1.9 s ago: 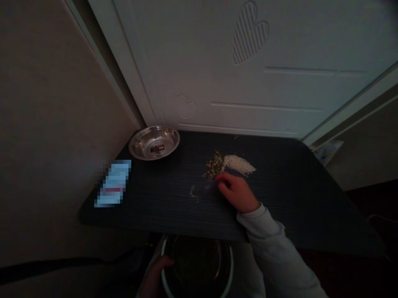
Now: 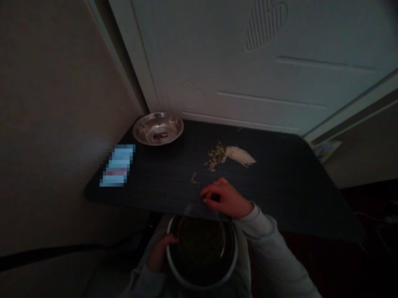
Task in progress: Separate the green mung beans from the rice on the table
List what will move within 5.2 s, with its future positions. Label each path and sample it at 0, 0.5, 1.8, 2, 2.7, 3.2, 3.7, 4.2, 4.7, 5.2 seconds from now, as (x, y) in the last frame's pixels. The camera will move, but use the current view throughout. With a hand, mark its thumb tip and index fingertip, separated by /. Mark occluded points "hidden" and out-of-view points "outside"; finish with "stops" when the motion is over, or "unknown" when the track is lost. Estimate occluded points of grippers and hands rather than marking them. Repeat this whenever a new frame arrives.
steel bowl of mung beans: (202, 247) (201, 245) (198, 242) (198, 242) (199, 240) (199, 241) (198, 241) (193, 239) stops
clear plastic scraper card: (197, 207) (207, 174) (204, 184) (203, 185) (202, 186) (204, 185) (206, 184) (198, 199) (195, 203) (207, 171)
left hand: (181, 237)/(183, 241) (180, 237)/(183, 233) (176, 235)/(178, 235) (176, 235)/(178, 236) (177, 236)/(180, 234) (178, 235)/(179, 233) (176, 237)/(179, 234) (172, 238)/(174, 236) (172, 237)/(175, 239) (174, 236)/(175, 235)
right hand: (204, 202)/(200, 197) (215, 172)/(210, 169) (214, 182)/(208, 179) (214, 184)/(208, 182) (212, 185)/(206, 181) (214, 185)/(208, 182) (215, 186)/(211, 182) (206, 197)/(201, 194) (206, 206)/(199, 199) (216, 172)/(214, 164)

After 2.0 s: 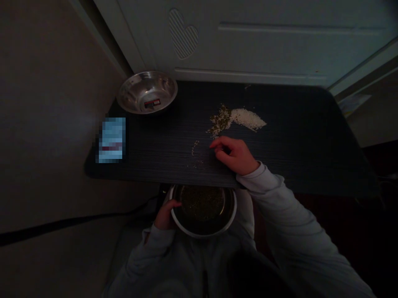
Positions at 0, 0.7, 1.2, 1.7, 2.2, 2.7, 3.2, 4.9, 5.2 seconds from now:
steel bowl of mung beans: (203, 205) (204, 204) (204, 204) (204, 205) (199, 203) (198, 206) (200, 205) (185, 200) (186, 200)
clear plastic scraper card: (205, 154) (203, 155) (205, 154) (208, 153) (201, 169) (197, 173) (209, 140) hidden hidden
left hand: (183, 201)/(185, 202) (184, 202)/(186, 200) (184, 201)/(185, 199) (183, 203)/(185, 200) (179, 204)/(180, 203) (179, 203)/(181, 205) (180, 202)/(181, 201) (166, 201)/(166, 200) (167, 200)/(166, 199)
right hand: (216, 152)/(210, 150) (215, 153)/(208, 150) (216, 153)/(210, 150) (218, 154)/(213, 151) (209, 166)/(204, 164) (209, 175)/(201, 168) (219, 139)/(216, 131) (185, 163)/(178, 157) (186, 175)/(177, 170)

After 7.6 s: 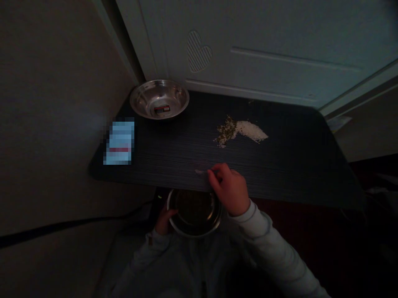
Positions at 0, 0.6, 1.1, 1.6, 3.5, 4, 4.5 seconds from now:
clear plastic scraper card: (203, 168) (220, 164) (233, 159) (250, 140) (231, 132) (220, 138) (218, 141)
left hand: (178, 208)/(178, 195) (178, 208)/(178, 205) (180, 214)/(177, 208) (177, 205)/(175, 205) (182, 216)/(178, 208) unknown
right hand: (210, 172)/(212, 171) (227, 169)/(229, 169) (243, 163)/(244, 163) (257, 142)/(258, 143) (239, 133)/(235, 131) (228, 137)/(226, 135) (226, 140)/(224, 136)

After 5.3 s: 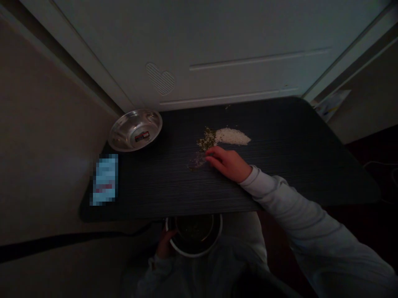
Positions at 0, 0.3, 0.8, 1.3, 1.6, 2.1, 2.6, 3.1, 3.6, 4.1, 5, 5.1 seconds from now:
steel bowl of mung beans: (193, 229) (194, 230) (195, 230) (195, 229) (194, 229) (194, 229) (198, 230) (201, 235) (202, 240) stops
clear plastic scraper card: (199, 160) (198, 164) (200, 160) (202, 159) (202, 163) (200, 165) (190, 171) (188, 185) (188, 199) (188, 205) (198, 165) (205, 153)
left hand: (179, 228)/(176, 228) (179, 228)/(177, 225) (179, 227)/(178, 219) (178, 228)/(177, 223) (178, 228)/(176, 226) (178, 228)/(178, 224) (180, 228)/(180, 224) (181, 230)/(178, 231) (180, 229)/(181, 228) (179, 229)/(181, 217) (180, 228)/(181, 223) (180, 228)/(182, 219)
right hand: (207, 160)/(204, 157) (206, 163)/(203, 159) (208, 162)/(205, 159) (211, 159)/(209, 157) (211, 163)/(208, 161) (207, 165)/(207, 164) (196, 169)/(197, 164) (196, 181)/(197, 178) (195, 196)/(199, 191) (195, 201)/(198, 195) (205, 162)/(207, 163) (211, 151)/(213, 152)

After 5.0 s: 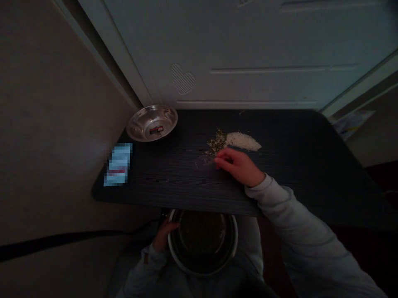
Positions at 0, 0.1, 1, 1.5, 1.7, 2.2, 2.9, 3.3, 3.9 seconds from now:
clear plastic scraper card: (206, 163) (215, 153) (208, 161) (217, 156) (214, 161) (213, 160) (214, 161) (219, 161) (213, 175)
left hand: (181, 222)/(182, 217) (181, 222)/(183, 213) (182, 221)/(184, 211) (182, 223)/(186, 212) (182, 223)/(185, 215) (182, 223)/(183, 219) (183, 223)/(185, 214) (183, 224)/(185, 211) (183, 223)/(185, 207)
right hand: (214, 161)/(216, 163) (221, 151)/(223, 153) (215, 159)/(217, 160) (225, 154)/(226, 157) (221, 157)/(223, 161) (221, 157)/(222, 161) (221, 158)/(223, 161) (225, 157)/(227, 161) (220, 171)/(224, 174)

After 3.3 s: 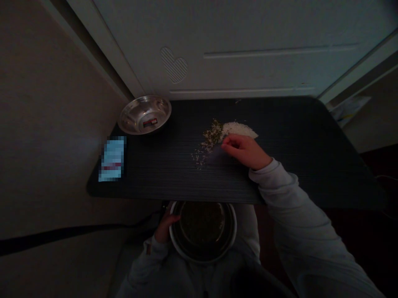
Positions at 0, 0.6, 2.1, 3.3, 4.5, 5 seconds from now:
clear plastic scraper card: (215, 151) (210, 166) (208, 166) (202, 165) (195, 185) (211, 145)
left hand: (182, 215)/(183, 202) (181, 214)/(183, 199) (180, 212)/(177, 214) (178, 211)/(175, 215) (176, 210)/(173, 213) (176, 212)/(172, 213)
right hand: (221, 147)/(224, 151) (216, 162)/(221, 165) (215, 164)/(221, 166) (209, 162)/(213, 163) (200, 183)/(203, 183) (219, 143)/(217, 141)

